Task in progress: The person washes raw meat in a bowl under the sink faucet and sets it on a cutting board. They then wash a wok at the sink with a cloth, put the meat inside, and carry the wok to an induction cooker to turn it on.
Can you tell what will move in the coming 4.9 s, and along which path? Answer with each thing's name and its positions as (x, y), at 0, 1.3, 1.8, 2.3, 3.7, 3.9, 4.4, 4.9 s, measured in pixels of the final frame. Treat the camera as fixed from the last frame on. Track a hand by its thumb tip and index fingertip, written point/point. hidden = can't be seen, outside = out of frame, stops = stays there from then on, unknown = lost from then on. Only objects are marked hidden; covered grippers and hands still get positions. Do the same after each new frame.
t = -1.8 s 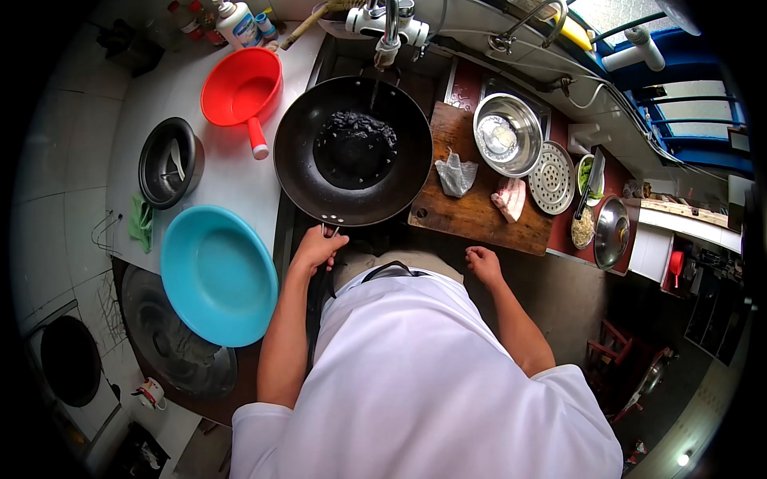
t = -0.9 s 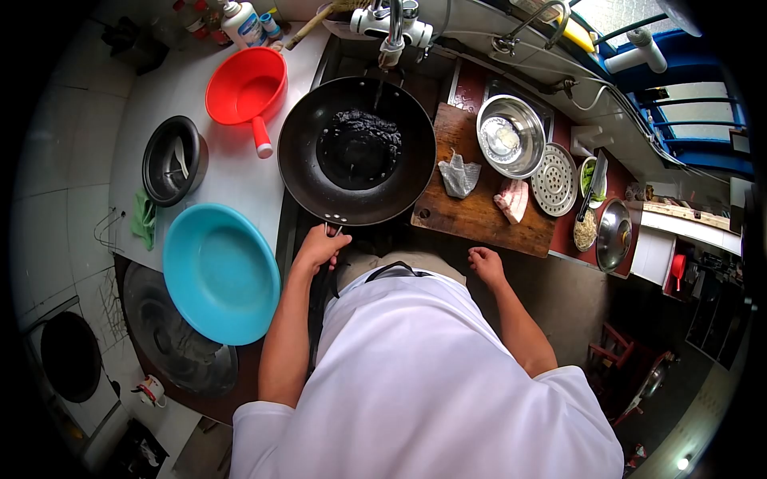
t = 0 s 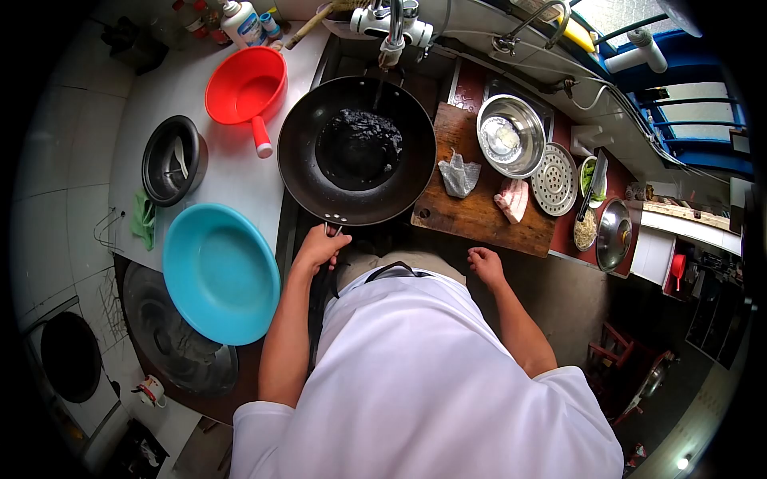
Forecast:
right hand: (471, 252)/(468, 252) (472, 252)/(468, 252) (471, 253)/(468, 253) (471, 253)/(469, 252) (472, 254)/(468, 253) (472, 254)/(468, 253) (472, 252)/(469, 251) (506, 234)/(513, 236)

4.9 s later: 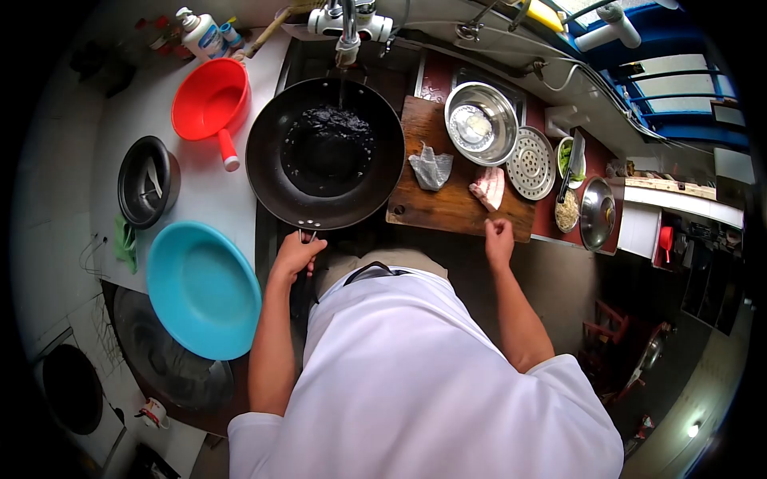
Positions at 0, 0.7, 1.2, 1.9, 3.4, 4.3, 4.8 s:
piece of raw pork belly: (488, 188) (486, 188) (492, 193) (492, 197) (324, 149) stops
right hand: (485, 223)/(492, 224) (475, 179)/(510, 173) (490, 184)/(509, 176) (512, 194)/(492, 182) (466, 204)/(467, 195) (426, 182)/(427, 171) (426, 181)/(427, 170)

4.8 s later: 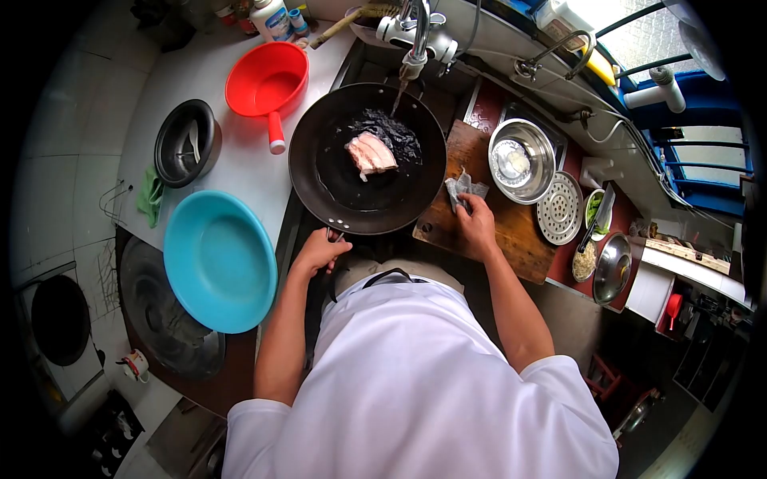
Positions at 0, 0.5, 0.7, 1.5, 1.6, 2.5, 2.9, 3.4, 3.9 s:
black wok: (368, 158) (368, 158) (368, 159) (366, 159) (366, 159) (367, 156) (369, 170) (409, 233) (516, 332)
right hand: (459, 206)/(462, 196) (461, 203)/(462, 194) (465, 175)/(466, 165) (415, 41)/(409, 23) (424, 47)/(418, 29) (410, 76)/(414, 91) (417, 81)/(416, 97) (500, 158)/(492, 173) (587, 319)/(578, 317)

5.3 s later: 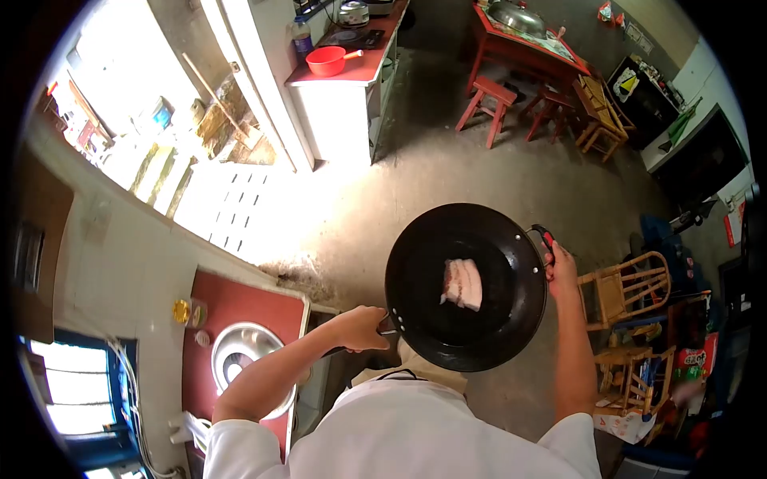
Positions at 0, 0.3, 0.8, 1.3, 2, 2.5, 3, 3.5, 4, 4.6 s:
black wok: (465, 287) (466, 192) (438, 82) (416, 31) (374, 19) (356, 23) stops
left hand: (385, 345)/(376, 332) (404, 228)/(393, 223) (397, 89)/(388, 91) (393, 39)/(385, 41) (367, 27)/(360, 29) (352, 29)/(346, 29) (347, 36)/(341, 38) (409, 67)/(406, 71) (438, 66)/(439, 70) (435, 73)/(435, 76)
right hand: (554, 241)/(543, 243) (536, 156)/(527, 160) (490, 60)/(485, 64) (446, 10)/(442, 13) (390, 1)/(391, 3) (363, 6)/(364, 8) (359, 7)/(359, 10) (402, 24)/(400, 25) (398, 29)/(396, 28) (398, 31)/(396, 30)

